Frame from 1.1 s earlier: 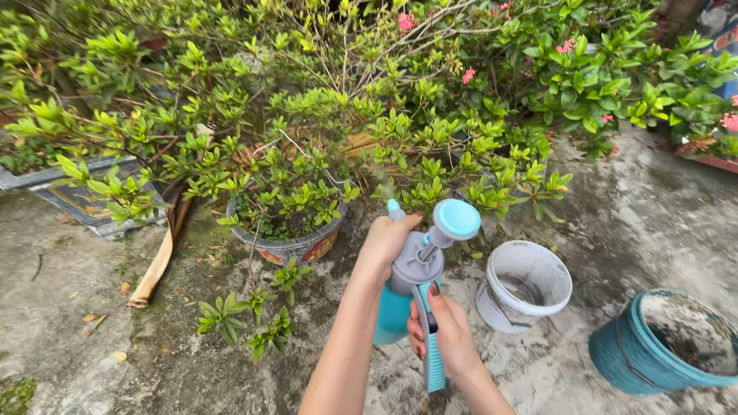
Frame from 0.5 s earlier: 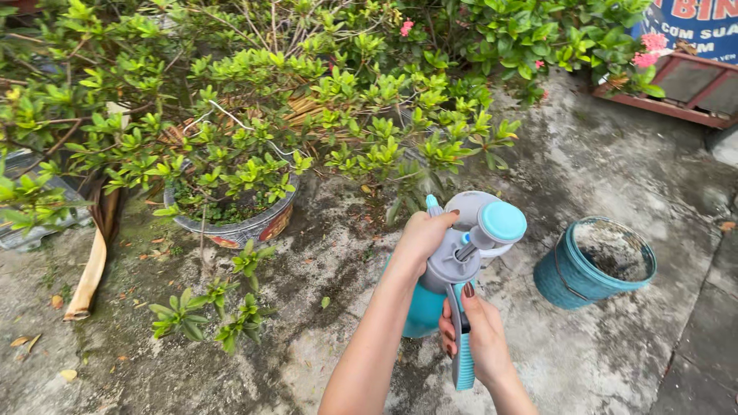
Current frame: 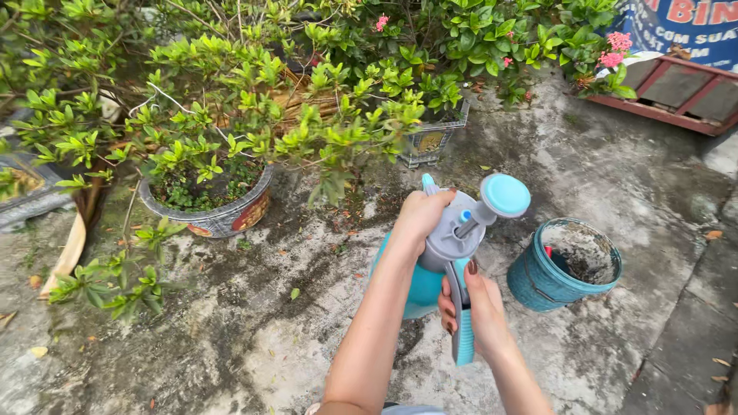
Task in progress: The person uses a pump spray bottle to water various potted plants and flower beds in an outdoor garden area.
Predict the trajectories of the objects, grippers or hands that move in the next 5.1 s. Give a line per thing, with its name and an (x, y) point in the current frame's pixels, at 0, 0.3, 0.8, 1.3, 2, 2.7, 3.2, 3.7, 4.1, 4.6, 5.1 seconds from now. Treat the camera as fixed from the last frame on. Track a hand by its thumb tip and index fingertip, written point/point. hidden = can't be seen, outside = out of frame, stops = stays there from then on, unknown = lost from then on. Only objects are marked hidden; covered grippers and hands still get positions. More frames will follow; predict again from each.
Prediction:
teal and gray pump spray bottle: (441, 256) (491, 242) (514, 214) (493, 155) (484, 121) (482, 107) (457, 75) (445, 52) (447, 51) (452, 52) (475, 43)
left hand: (451, 192)/(456, 204) (484, 179)/(488, 191) (499, 160)/(500, 174) (466, 114)/(470, 125) (451, 88)/(452, 98) (455, 77)/(456, 87) (440, 39)/(440, 49) (429, 10)/(427, 26) (430, 11)/(430, 25) (441, 18)/(440, 26) (470, 8)/(471, 18)
right hand: (472, 267)/(447, 292) (529, 245)/(505, 275) (555, 211)/(534, 241) (531, 140)/(519, 170) (507, 100)/(507, 127) (502, 93)/(504, 116) (476, 64)/(474, 90) (466, 39)/(462, 69) (471, 35)/(464, 70) (477, 38)/(469, 69) (497, 37)/(486, 64)

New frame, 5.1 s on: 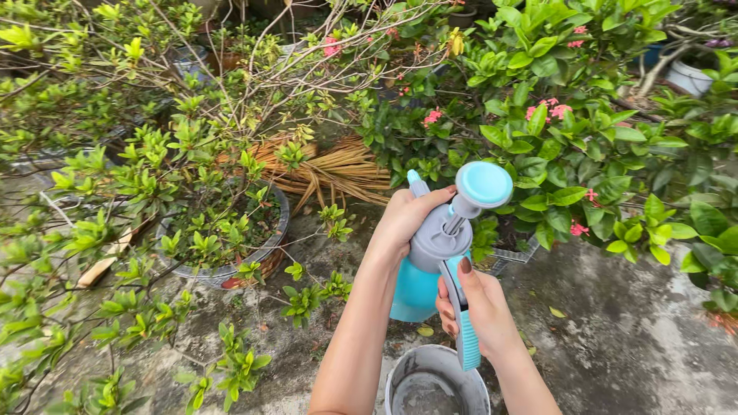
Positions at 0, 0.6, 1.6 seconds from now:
teal and gray pump spray bottle: (436, 251) (397, 230) (341, 228)
left hand: (447, 189)/(452, 202) (399, 169)/(397, 185) (337, 170)/(338, 181)
right hand: (469, 262)/(446, 295) (424, 248)/(412, 277) (373, 247)/(363, 275)

